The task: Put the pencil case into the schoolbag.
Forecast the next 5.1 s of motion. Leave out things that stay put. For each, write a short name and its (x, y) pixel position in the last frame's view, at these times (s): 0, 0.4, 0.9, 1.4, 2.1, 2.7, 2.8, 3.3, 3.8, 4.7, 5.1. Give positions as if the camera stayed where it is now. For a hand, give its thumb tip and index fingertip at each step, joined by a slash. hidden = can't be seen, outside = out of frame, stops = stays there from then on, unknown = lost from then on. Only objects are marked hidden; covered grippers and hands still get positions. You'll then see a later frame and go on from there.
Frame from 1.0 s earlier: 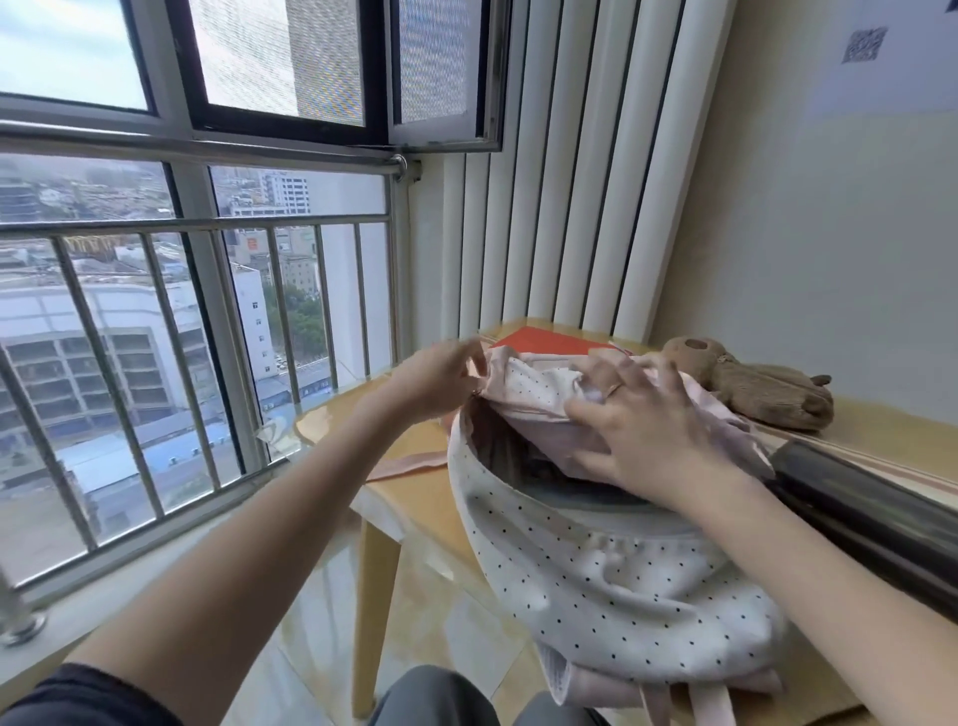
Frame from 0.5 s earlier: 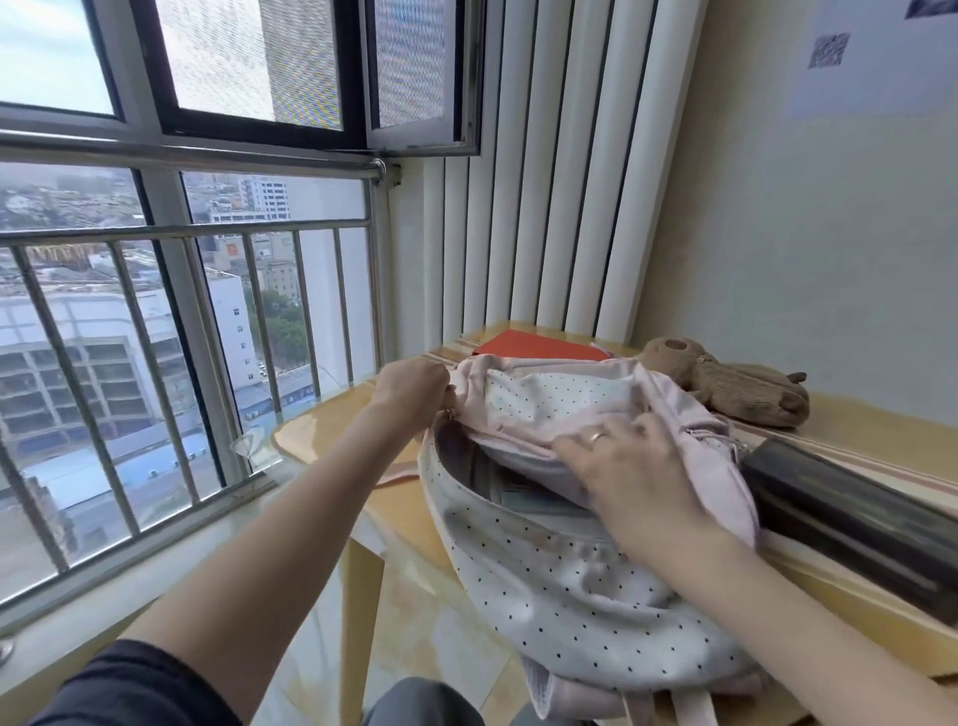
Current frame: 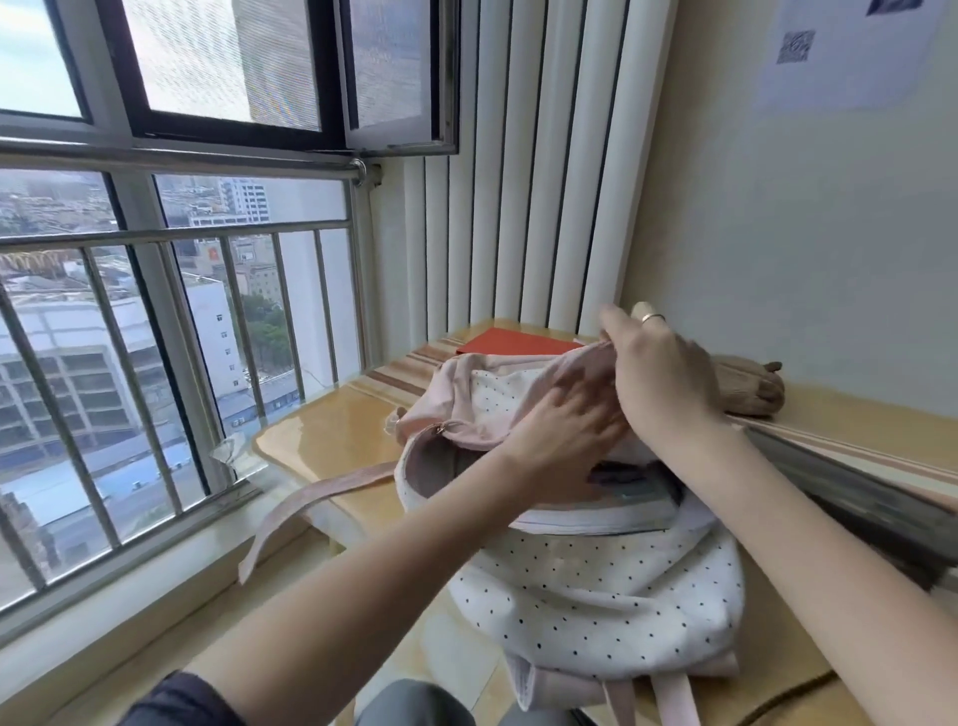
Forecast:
pink and white polka-dot schoolbag: (576, 516) (563, 514) (565, 515) (570, 510) (572, 503) (575, 515) (571, 513) (574, 509) (574, 501) stops
dark translucent pencil case: (856, 497) (822, 513) (828, 524) (627, 446) (553, 389) (576, 389) (573, 390) (548, 430) hidden hidden hidden
left hand: (602, 484)/(626, 401) (594, 454)/(574, 385) (568, 446)/(569, 395) (511, 283)/(515, 282) (537, 304)/(512, 318) (526, 347)/(505, 358) (519, 351)/(504, 364) (444, 426)/(457, 416) (450, 458)/(429, 426) (437, 426)/(425, 427) (417, 439)/(445, 402)
right hand: (630, 335)/(607, 324) (721, 472)/(770, 408) (779, 523)/(794, 433) (574, 430)/(582, 401) (537, 412)/(530, 365) (531, 399)/(524, 374) (531, 400)/(523, 379) (550, 350)/(500, 287) (529, 391)/(453, 336) (455, 444)/(438, 394) (422, 422)/(431, 456)

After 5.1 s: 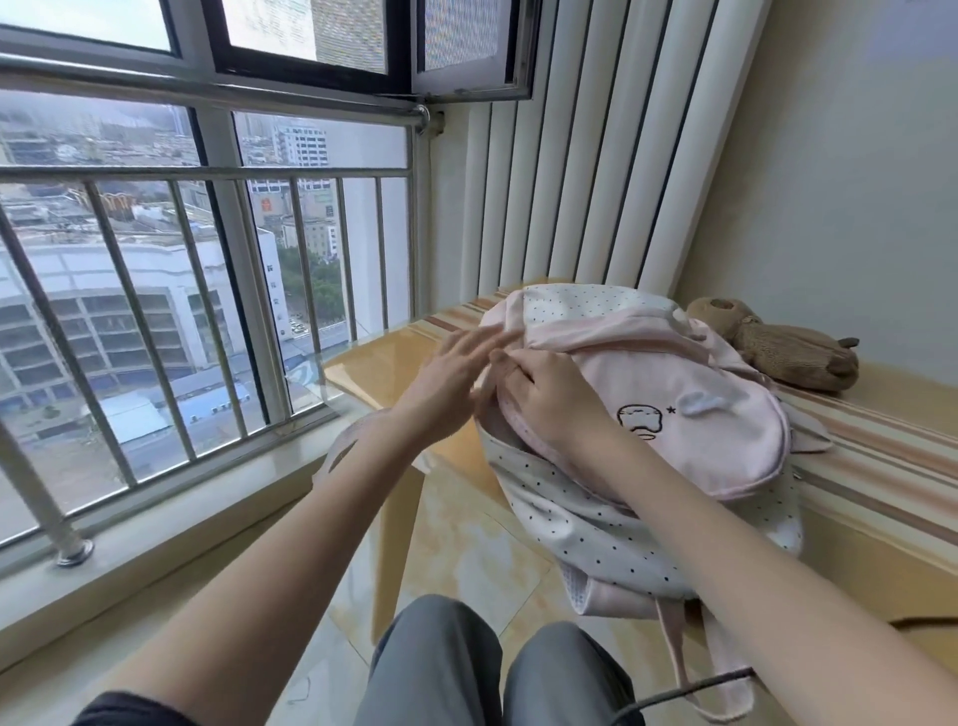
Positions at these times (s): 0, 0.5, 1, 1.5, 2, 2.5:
left hand: (481, 375)/(509, 342) (480, 366)/(512, 366) (578, 345)/(547, 400) (599, 379)/(550, 416) (693, 425)/(643, 424) (685, 486)/(632, 466)
right hand: (493, 354)/(498, 388) (638, 440)/(704, 494) (693, 455)/(738, 514) (780, 436)/(827, 488) (832, 429)/(841, 460) (754, 380)/(777, 413)

